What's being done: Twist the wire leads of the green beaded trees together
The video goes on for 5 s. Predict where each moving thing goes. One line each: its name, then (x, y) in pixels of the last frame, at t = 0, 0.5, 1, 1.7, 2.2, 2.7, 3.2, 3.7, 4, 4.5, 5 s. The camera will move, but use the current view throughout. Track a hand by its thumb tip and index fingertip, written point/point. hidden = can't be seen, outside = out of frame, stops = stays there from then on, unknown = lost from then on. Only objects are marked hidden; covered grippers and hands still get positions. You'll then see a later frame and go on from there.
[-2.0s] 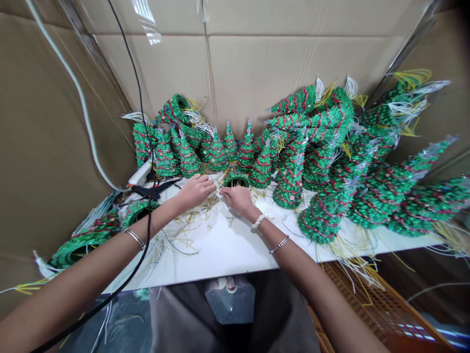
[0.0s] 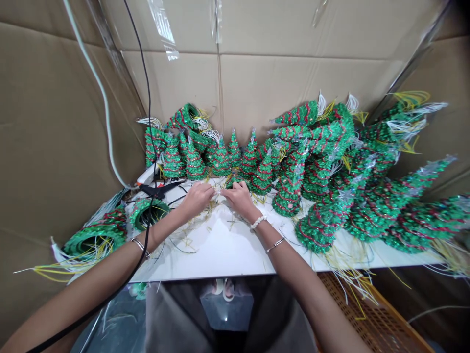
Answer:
left hand: (217, 194)/(215, 200) (217, 197)/(216, 197) (218, 194)/(216, 198) (215, 190)/(217, 190) (222, 192)/(217, 197) (242, 199)/(242, 200) (233, 204)/(240, 207) (228, 207)/(234, 209) (231, 204)/(234, 205) (231, 198)/(231, 197) (228, 191)/(227, 193)
right hand: (224, 195)/(222, 197) (223, 196)/(220, 196) (223, 194)/(221, 195) (226, 190)/(222, 191) (226, 191)/(224, 194) (243, 174)/(236, 171) (250, 182)/(248, 183) (241, 196)/(238, 197) (244, 195)/(241, 196) (240, 189)/(239, 202) (222, 203)/(236, 200)

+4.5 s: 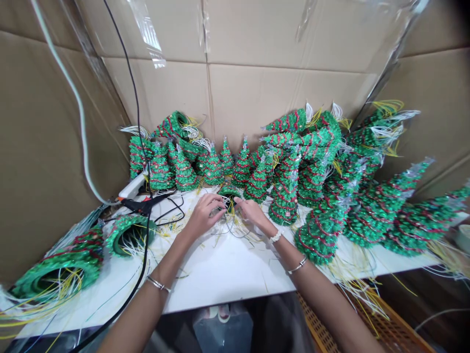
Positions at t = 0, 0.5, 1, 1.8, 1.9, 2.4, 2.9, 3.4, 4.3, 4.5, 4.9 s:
green beaded tree with yellow and white wire leads: (229, 196) (228, 198) (228, 197) (227, 197) (227, 198) (218, 197) (214, 198) (216, 194) (211, 196) (210, 193) (214, 191)
left hand: (225, 209)/(225, 209) (222, 202)/(222, 204) (217, 199)/(220, 199) (212, 196)/(213, 195) (212, 195)/(213, 195) (196, 192)/(194, 193) (196, 198)/(191, 189) (222, 209)/(232, 201) (203, 192)/(202, 198) (203, 193)/(202, 197) (206, 193)/(201, 201)
right hand: (235, 199)/(234, 213) (215, 215)/(231, 211) (224, 214)/(228, 220) (223, 210)/(220, 217) (218, 215)/(221, 219) (224, 211)/(227, 217) (219, 208)/(222, 216) unknown

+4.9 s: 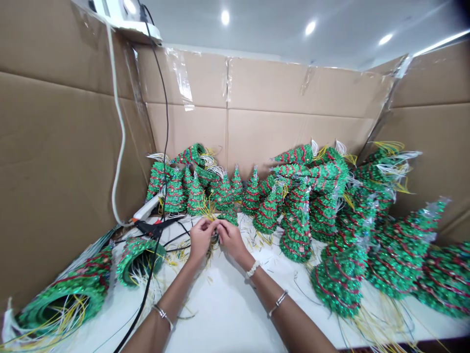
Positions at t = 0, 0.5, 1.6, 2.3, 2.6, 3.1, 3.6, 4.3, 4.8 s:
left hand: (220, 220)/(214, 228) (220, 219)/(217, 222) (208, 214)/(207, 210) (211, 217)/(210, 209) (210, 219)/(210, 210) (205, 215)/(202, 214) (202, 212)/(200, 207) (210, 216)/(210, 211) (211, 216)/(209, 212)
right hand: (217, 225)/(213, 228) (221, 225)/(220, 234) stops

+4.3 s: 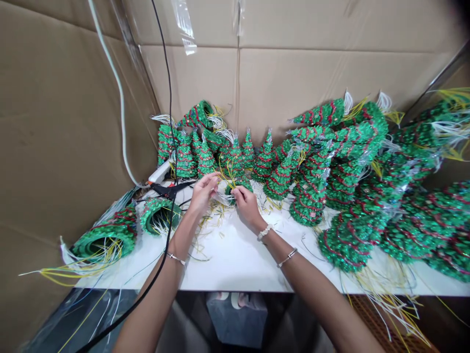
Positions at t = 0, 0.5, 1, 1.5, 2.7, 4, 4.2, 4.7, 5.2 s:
left hand: (219, 179)/(219, 175) (220, 179)/(218, 176) (221, 180)/(219, 175) (215, 177)/(213, 181) (194, 173)/(191, 177) (213, 179)/(213, 180) (212, 179)/(212, 180) (205, 176)/(203, 174) (202, 175)/(200, 177)

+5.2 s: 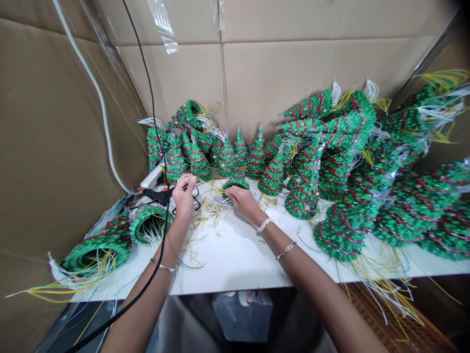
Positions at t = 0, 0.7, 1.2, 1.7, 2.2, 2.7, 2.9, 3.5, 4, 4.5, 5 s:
left hand: (193, 178)/(192, 179) (216, 186)/(216, 185) (214, 185)/(214, 187) (212, 183)/(212, 186) (200, 178)/(199, 177) (195, 178)/(194, 180) (193, 178)/(192, 181) (216, 186)/(214, 184) (199, 179)/(199, 181) (209, 185)/(205, 182) (189, 177)/(186, 179)

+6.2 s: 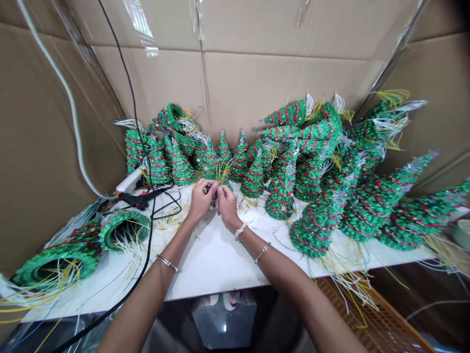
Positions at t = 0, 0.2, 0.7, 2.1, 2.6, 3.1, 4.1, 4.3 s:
left hand: (217, 184)/(218, 186) (215, 184)/(216, 187) (210, 184)/(211, 189) (209, 186)/(210, 186) (207, 189)/(207, 188) (205, 187)/(205, 187) (204, 186)/(204, 187) (202, 185)/(202, 185)

